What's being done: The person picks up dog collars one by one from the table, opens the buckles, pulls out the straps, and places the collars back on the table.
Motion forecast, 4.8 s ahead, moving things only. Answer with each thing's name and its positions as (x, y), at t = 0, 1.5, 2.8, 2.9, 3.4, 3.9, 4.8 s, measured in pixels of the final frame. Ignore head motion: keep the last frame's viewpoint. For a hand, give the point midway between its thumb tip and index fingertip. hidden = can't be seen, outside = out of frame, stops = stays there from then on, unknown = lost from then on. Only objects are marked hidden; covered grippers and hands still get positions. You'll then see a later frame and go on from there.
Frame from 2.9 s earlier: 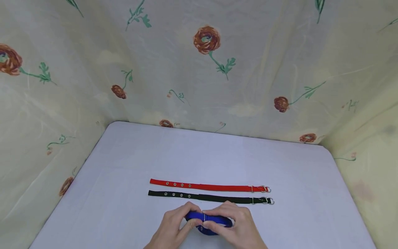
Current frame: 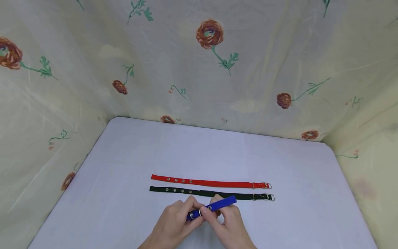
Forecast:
blue dog collar: (208, 210) (203, 209) (202, 216) (202, 219) (202, 219) (206, 219) (207, 220)
left hand: (212, 207) (210, 195) (208, 195) (208, 194) (208, 194) (210, 196) (209, 200)
right hand: (211, 203) (213, 195) (213, 197) (211, 198) (209, 201) (212, 200) (217, 197)

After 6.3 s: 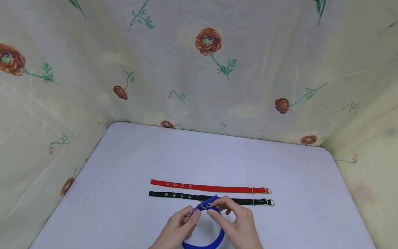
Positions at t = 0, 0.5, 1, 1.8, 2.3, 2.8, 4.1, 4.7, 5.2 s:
blue dog collar: (204, 226) (203, 226) (203, 226) (203, 226) (203, 227) (202, 228) (201, 232) (206, 241) (208, 218)
left hand: (207, 208) (208, 207) (206, 207) (206, 205) (207, 205) (205, 205) (203, 207) (194, 197) (181, 188)
right hand: (216, 201) (214, 204) (216, 201) (214, 202) (213, 203) (212, 205) (212, 205) (233, 192) (254, 182)

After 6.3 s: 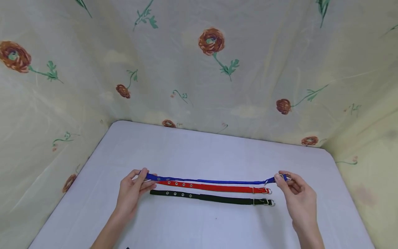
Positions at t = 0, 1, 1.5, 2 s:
blue dog collar: (213, 181) (208, 173) (208, 176) (210, 179)
left hand: (160, 167) (161, 163) (167, 164) (170, 167)
right hand: (280, 169) (269, 166) (264, 173) (265, 175)

